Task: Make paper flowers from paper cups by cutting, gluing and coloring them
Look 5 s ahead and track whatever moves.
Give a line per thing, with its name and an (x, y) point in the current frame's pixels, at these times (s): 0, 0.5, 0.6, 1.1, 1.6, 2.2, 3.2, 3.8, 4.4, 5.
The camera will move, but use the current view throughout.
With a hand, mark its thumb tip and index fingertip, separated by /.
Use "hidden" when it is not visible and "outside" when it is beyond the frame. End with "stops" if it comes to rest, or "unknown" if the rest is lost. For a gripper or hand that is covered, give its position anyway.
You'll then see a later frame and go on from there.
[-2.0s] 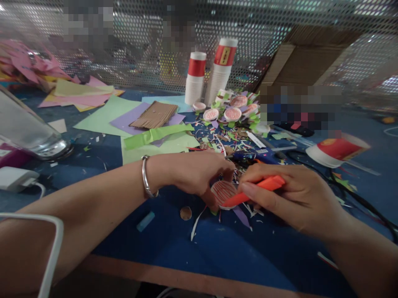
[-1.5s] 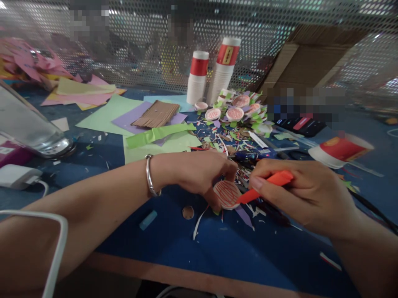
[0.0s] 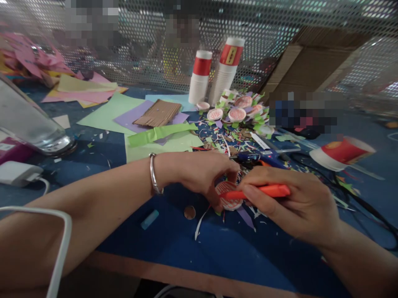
orange marker: (256, 193) (264, 180) (267, 182) (260, 189) (266, 182) (260, 193) (263, 191) (269, 195) (272, 184) (296, 174)
right hand: (245, 188)/(242, 197) (252, 175)/(251, 184) (253, 177)/(251, 187) (248, 182)/(246, 192) (254, 175)/(253, 186) (250, 184)/(249, 197) (255, 182)/(254, 196) (257, 186)/(260, 201) (261, 173)/(262, 188) (282, 163)/(282, 176)

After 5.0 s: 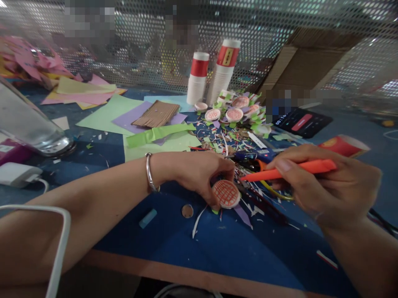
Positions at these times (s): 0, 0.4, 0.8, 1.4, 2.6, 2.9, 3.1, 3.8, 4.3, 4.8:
orange marker: (289, 171) (305, 150) (278, 146) (270, 153) (281, 161) (283, 161) (283, 161) (278, 165) (277, 164) (265, 155)
paper cup flower with orange crosshatched center: (226, 194) (226, 182) (234, 163) (228, 155) (236, 160) (237, 160) (236, 161) (235, 168) (234, 166) (214, 132)
left hand: (215, 211)/(228, 185) (219, 200)/(229, 172) (223, 171)/(244, 150) (216, 169)/(238, 143) (241, 169)/(231, 151) (243, 167)/(230, 153) (242, 168)/(229, 156) (250, 179)/(231, 167) (247, 175)/(229, 163) (220, 132)/(215, 131)
right hand: (275, 161)/(275, 173) (293, 142)/(286, 146) (263, 151)/(254, 145) (253, 159)/(247, 151) (256, 160)/(247, 156) (256, 161)/(253, 159) (254, 162)/(255, 161) (249, 167)/(250, 167) (248, 164)/(251, 166) (248, 164)/(244, 156)

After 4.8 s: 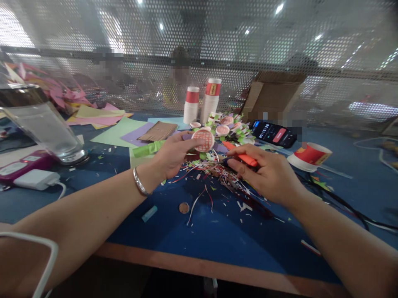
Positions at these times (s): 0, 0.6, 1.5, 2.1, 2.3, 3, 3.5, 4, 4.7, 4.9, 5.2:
orange marker: (241, 155) (215, 188) stops
paper cup flower with orange crosshatched center: (203, 140) (198, 138) (213, 150) (209, 144) (214, 144) (211, 144) (223, 159) (239, 132) (230, 119) stops
left hand: (207, 140)/(204, 140) (203, 138)/(201, 138) (217, 150)/(216, 149) (215, 144)/(214, 143) (219, 144)/(216, 143) (216, 144)/(208, 143) (227, 162)/(211, 158) (202, 131)/(195, 129) (201, 133)/(199, 139) (210, 140)/(203, 151) (197, 146)/(195, 148)
right hand: (230, 162)/(228, 158) (218, 189)/(213, 174) (227, 161)/(231, 167) (226, 160)/(234, 168) (224, 160)/(230, 166) (231, 158)/(235, 157) (220, 168)/(224, 149) (231, 139)/(239, 131) (239, 131)/(238, 135) (230, 154)/(230, 157) (227, 161)/(231, 167)

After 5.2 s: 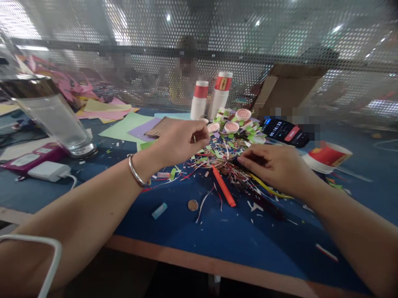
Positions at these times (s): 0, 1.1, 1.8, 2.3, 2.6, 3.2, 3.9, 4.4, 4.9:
thin white stick tool: (252, 148) (252, 148) (252, 148) (252, 148) (252, 148) hidden hidden (252, 148) (249, 133)
left hand: (207, 142)/(205, 145) (195, 82)/(193, 106) (169, 64)/(174, 94) (197, 107)/(192, 118) (160, 173)/(167, 171) (161, 173)/(168, 172) (226, 137)/(223, 139) (207, 125)/(207, 129) (209, 124)/(208, 130)
right hand: (239, 159)/(242, 165) (167, 189)/(165, 188) (170, 187)/(170, 187) (159, 211)/(161, 197) (164, 208)/(167, 201) (233, 142)/(237, 143) (225, 142)/(224, 141) (251, 142)/(253, 146) (245, 138)/(248, 140)

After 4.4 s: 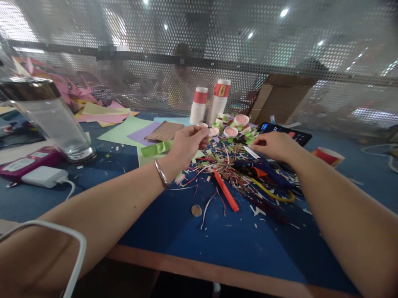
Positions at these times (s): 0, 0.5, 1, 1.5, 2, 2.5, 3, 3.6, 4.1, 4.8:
thin white stick tool: (251, 152) (249, 137) (233, 147) (234, 147) (236, 143) (235, 144) (235, 143) (238, 144) (239, 145) (234, 147)
left hand: (209, 129)/(209, 134) (212, 129)/(211, 134) (210, 128)/(212, 133) (214, 130)/(214, 136) (218, 129)/(215, 149) (216, 129)/(203, 151) (216, 128)/(209, 152) (219, 130)/(207, 152) (218, 131)/(211, 144) (215, 134)/(211, 143)
right hand: (250, 147)/(252, 150) (245, 143)/(248, 145) (226, 149)/(228, 149) (228, 148)/(228, 149) (229, 144)/(227, 147) (227, 147)/(228, 148) (228, 146)/(229, 147) (229, 146)/(233, 151) (227, 146)/(228, 150) (224, 148)/(225, 150)

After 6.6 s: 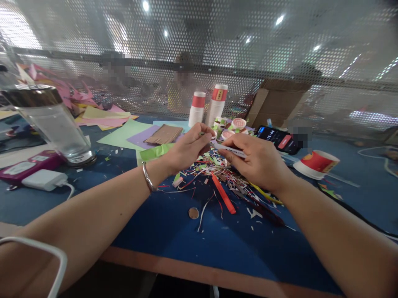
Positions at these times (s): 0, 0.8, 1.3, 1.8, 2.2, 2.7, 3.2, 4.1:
thin white stick tool: (229, 149) (233, 150) (231, 146) (265, 141) (254, 147) (245, 156) stops
small purple paper petal: (215, 144) (217, 145) (222, 137) hidden hidden hidden hidden hidden
left hand: (212, 135)/(213, 138) (215, 135)/(222, 126) (221, 141)/(227, 137) (200, 139)/(202, 132) (196, 142)/(197, 143) (192, 162)/(188, 161) (182, 176)/(185, 176) (192, 189)/(195, 186)
right hand: (220, 151)/(223, 154) (221, 152)/(226, 156) (219, 153)/(225, 160) (254, 141)/(258, 143) (251, 148)/(250, 149) (248, 146)/(247, 149) (236, 150)/(237, 154) (218, 190)/(214, 187)

